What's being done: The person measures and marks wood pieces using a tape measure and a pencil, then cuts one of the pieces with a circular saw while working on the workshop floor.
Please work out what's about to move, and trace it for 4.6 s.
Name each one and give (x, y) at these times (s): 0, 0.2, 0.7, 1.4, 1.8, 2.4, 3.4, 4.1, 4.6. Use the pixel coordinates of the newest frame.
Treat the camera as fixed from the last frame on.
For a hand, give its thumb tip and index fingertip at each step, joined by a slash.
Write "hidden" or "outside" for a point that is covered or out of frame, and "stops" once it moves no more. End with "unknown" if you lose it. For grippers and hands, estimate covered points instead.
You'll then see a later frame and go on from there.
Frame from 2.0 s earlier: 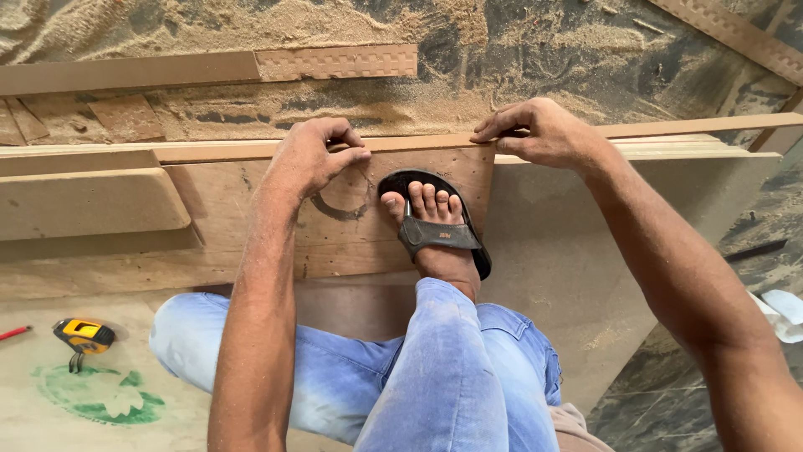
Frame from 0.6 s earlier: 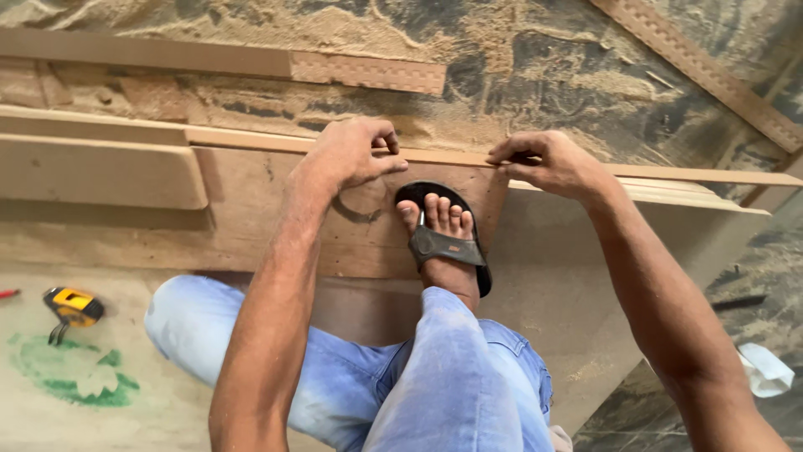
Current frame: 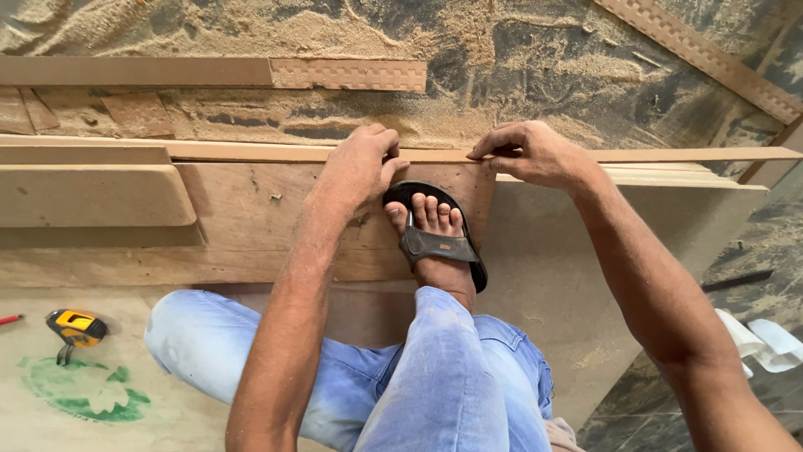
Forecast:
long thin brown strip: (429, 156) (432, 155) (446, 156) (451, 154) (448, 155) (426, 123) (411, 101) (411, 150) (406, 156)
left hand: (403, 164)/(389, 153) (402, 167)/(408, 150) (425, 180)/(430, 156) (443, 162)/(428, 158) (443, 163)/(428, 158) (401, 135)/(383, 113) (377, 115)/(376, 89) (379, 160)/(380, 141) (375, 166)/(375, 149)
right hand: (486, 166)/(474, 154) (485, 167)/(474, 155) (488, 162)/(473, 153) (486, 166)/(474, 153) (485, 168)/(475, 154) (486, 141)/(477, 119) (476, 122)/(466, 107) (478, 161)/(466, 148) (473, 168)/(464, 156)

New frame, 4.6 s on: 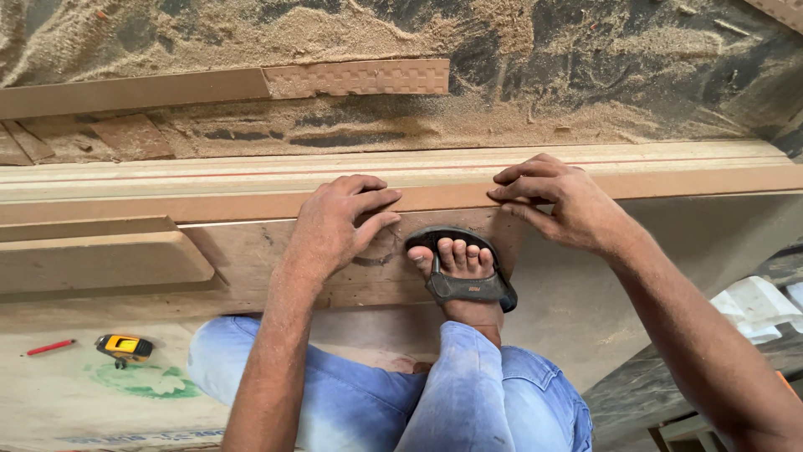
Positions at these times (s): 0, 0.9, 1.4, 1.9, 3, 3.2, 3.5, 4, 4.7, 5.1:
long thin brown strip: (429, 197) (283, 76) (60, 202) stops
yellow and black tape measure: (125, 347) (125, 347) (125, 347) (125, 347) (125, 347) (125, 347) (121, 342) (204, 411) (194, 314) (204, 309)
red pencil: (49, 348) (49, 348) (49, 348) hidden outside (40, 242) (115, 271) (115, 369) (101, 228) (106, 186)
narrow thick MDF plank: (98, 262) (98, 262) (98, 262) (98, 262) (98, 262) outside outside (25, 416) (137, 429) (137, 429)
left hand: (395, 217)/(394, 194) (338, 136)/(309, 88) (179, 284)/(139, 302) (201, 257)/(167, 270) (187, 270)/(153, 277) (165, 295)/(138, 311) (134, 321)/(100, 343) (191, 410)/(200, 413) (194, 301)/(181, 306) (213, 300)/(198, 296)
right hand: (506, 210)/(495, 193) (480, 79)/(464, 23) (328, 62)/(298, 14) (86, 300)/(25, 309) (70, 273)/outside (125, 253)/(11, 236) (181, 282)/(74, 258) (163, 371)/(81, 353) (132, 241)/(118, 234) (139, 194)/(122, 182)

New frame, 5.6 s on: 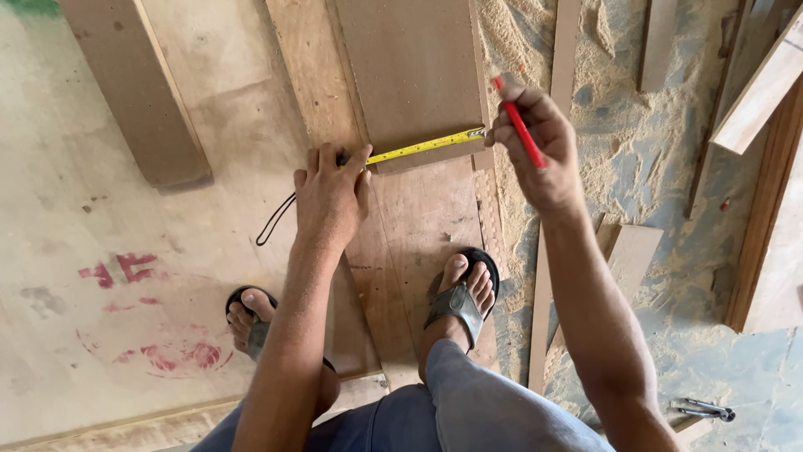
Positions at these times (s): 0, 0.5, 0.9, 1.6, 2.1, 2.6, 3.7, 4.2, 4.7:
yellow and black tape measure: (346, 161) (346, 165) (343, 159) (344, 160) (342, 160) (343, 160) (356, 144) outside outside
red pencil: (519, 126) (500, 166) (493, 161) (492, 162) (495, 160) (495, 159) (521, 171) (535, 159) (545, 68)
left hand: (366, 174)/(367, 150) (366, 176)/(367, 152) (365, 172)/(365, 153) (366, 173)/(367, 152) (365, 173)/(366, 152) (366, 173)/(365, 153) (378, 146)/(374, 134) outside outside
right hand: (506, 127)/(502, 104) (466, 160)/(459, 152) (457, 156)/(454, 147) (454, 156)/(452, 145) (455, 155)/(452, 145) (454, 155)/(451, 148) (503, 138)/(501, 124) (510, 140)/(521, 127) (506, 269)/(513, 266)

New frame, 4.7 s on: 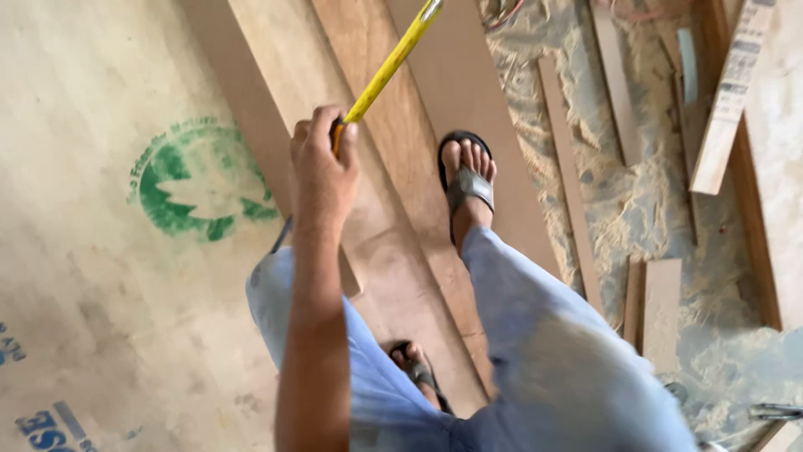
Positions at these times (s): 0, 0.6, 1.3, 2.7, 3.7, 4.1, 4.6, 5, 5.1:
yellow and black tape measure: (336, 136) outside outside outside outside outside outside (231, 188) (218, 238)
red pencil: (564, 178) (553, 105) outside outside outside outside (424, 44) (294, 128) (294, 128)
left hand: (351, 125)/(341, 110) outside outside outside outside outside outside (249, 194)/(221, 180) (238, 241)/(209, 229)
right hand: (572, 315)/(576, 312) (541, 93)/(541, 88) outside outside outside outside (413, 51)/(410, 50) (409, 122)/(400, 106) (500, 151)/(498, 131)

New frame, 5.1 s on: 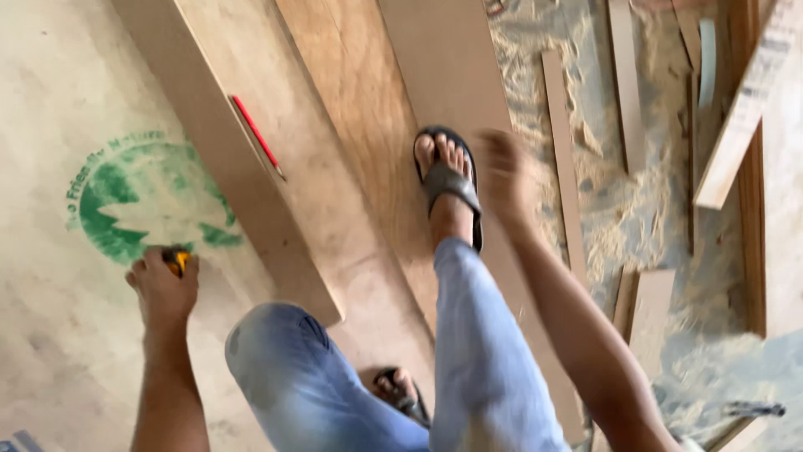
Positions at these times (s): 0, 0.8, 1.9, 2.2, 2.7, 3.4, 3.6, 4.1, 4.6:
yellow and black tape measure: (176, 261) (168, 349) stops
narrow thick MDF plank: (207, 113) (207, 113) (207, 113) (207, 113) (207, 113) (207, 113) (207, 113) (227, 149) (359, 200)
wide thin MDF board: (452, 100) (466, 84) (422, 64) (421, 69) (425, 64) (425, 81) (430, 68) stops
left hand: (200, 262)/(166, 250) (298, 161)/(291, 157) (451, 225)/(449, 222) (454, 225)/(450, 226) (451, 220)/(445, 219) (429, 224)/(416, 212) (366, 241)/(317, 246) (334, 277)/(297, 275) (400, 256)/(405, 243)
right hand: (494, 168)/(492, 145) (555, 151)/(556, 162) (517, 180)/(518, 155) (527, 193)/(527, 172) (528, 177)/(526, 158) (533, 180)/(531, 163) (557, 192)/(558, 177) (436, 305)/(432, 282) (480, 359)/(472, 316)

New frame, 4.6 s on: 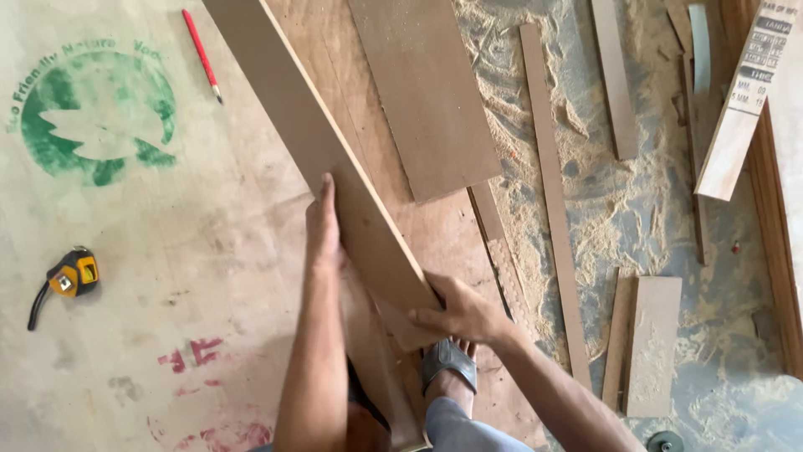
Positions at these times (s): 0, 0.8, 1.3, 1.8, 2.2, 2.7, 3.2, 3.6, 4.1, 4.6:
narrow thick MDF plank: (307, 138) (388, 30) (378, 4) (375, 4) (396, 62) (411, 98) (410, 114) (411, 108) (413, 87) (384, 6)
left hand: (328, 177)/(349, 183) (413, 107)/(408, 118) (406, 137)/(377, 122) (402, 141)/(376, 124) (401, 144)/(377, 135) (407, 167)/(372, 129) (413, 206)/(405, 172) (409, 200)/(407, 173) (427, 125)/(402, 88) (404, 26)/outside
right hand: (407, 303)/(406, 257) (443, 238)/(466, 227) (428, 169)/(443, 161) (427, 164)/(439, 160) (456, 213)/(448, 209) (474, 223)/(477, 221) (461, 204)/(468, 198) (461, 204)/(468, 198) (491, 216)/(486, 208) (488, 214)/(483, 216)

